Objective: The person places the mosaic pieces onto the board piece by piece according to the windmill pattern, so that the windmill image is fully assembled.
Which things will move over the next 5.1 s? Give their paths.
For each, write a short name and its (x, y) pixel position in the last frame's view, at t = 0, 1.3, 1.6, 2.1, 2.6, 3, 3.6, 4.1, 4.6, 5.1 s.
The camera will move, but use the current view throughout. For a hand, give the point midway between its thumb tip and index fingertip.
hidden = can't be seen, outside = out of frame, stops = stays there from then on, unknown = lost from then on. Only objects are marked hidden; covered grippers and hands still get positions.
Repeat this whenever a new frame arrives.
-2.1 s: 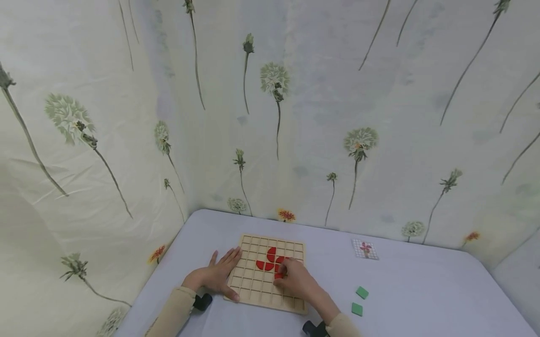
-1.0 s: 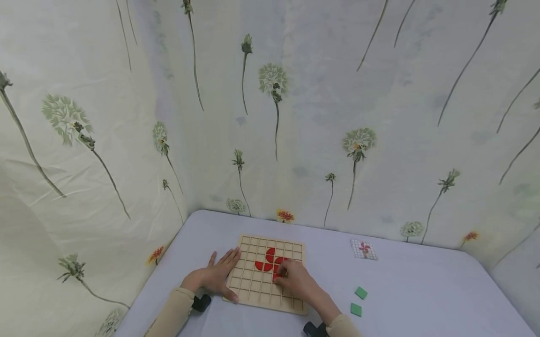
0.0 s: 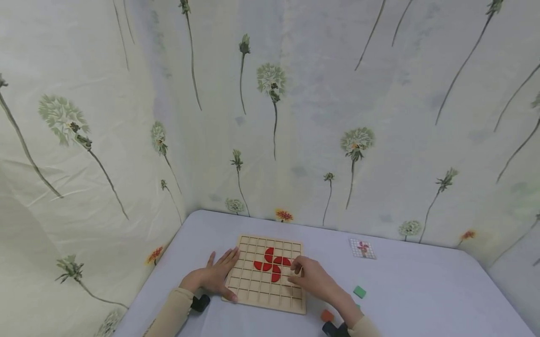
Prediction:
green square mosaic piece: (359, 292) (358, 292) (358, 291) (360, 291) (360, 290) (348, 277) (301, 264) (274, 271) (267, 275) (266, 275)
right hand: (299, 271) (367, 284) (365, 287) (366, 286) (366, 286) (354, 274) (310, 262) (283, 268) (277, 272) (276, 272)

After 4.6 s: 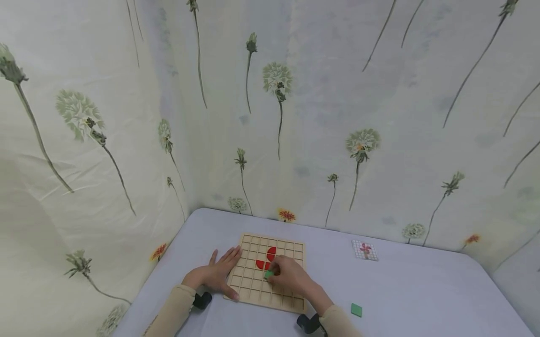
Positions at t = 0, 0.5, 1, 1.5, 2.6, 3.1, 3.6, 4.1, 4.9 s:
green square mosaic piece: (356, 310) (356, 310) (356, 310) (356, 310) (356, 310) (357, 310) (356, 308) (354, 306) (319, 285)
right hand: (279, 272) (278, 272) (277, 272) (277, 271) (355, 283) (364, 301) (365, 305) (362, 302) (327, 281)

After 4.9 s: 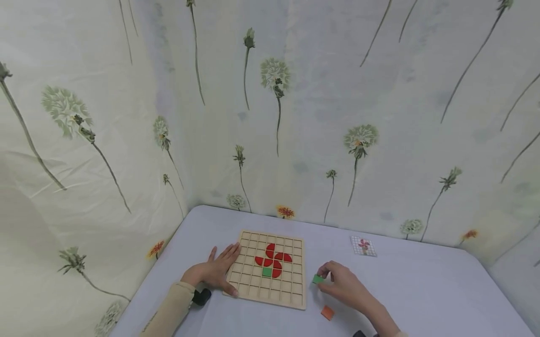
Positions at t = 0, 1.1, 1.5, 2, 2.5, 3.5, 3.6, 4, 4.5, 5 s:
green square mosaic piece: (318, 280) (266, 278) (265, 281) (272, 278) (320, 279) (324, 284) stops
orange square mosaic piece: (327, 312) (327, 312) (327, 312) (327, 312) (327, 312) (327, 312) (327, 312) (327, 312) (327, 310) (312, 293)
right hand: (325, 277) (275, 275) (275, 276) (281, 275) (327, 276) (337, 276) (336, 281) (335, 298) (335, 305) (318, 289)

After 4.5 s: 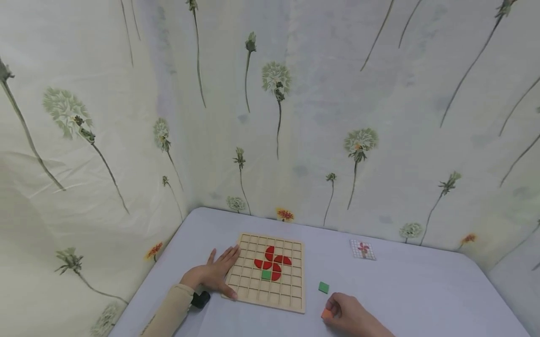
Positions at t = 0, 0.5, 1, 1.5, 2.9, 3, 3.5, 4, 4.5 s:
orange square mosaic piece: (327, 315) (311, 297) (273, 287) (264, 286) stops
right hand: (334, 309) (317, 293) (282, 282) (273, 281) (298, 272) (304, 273) (332, 276) (333, 282) (330, 281)

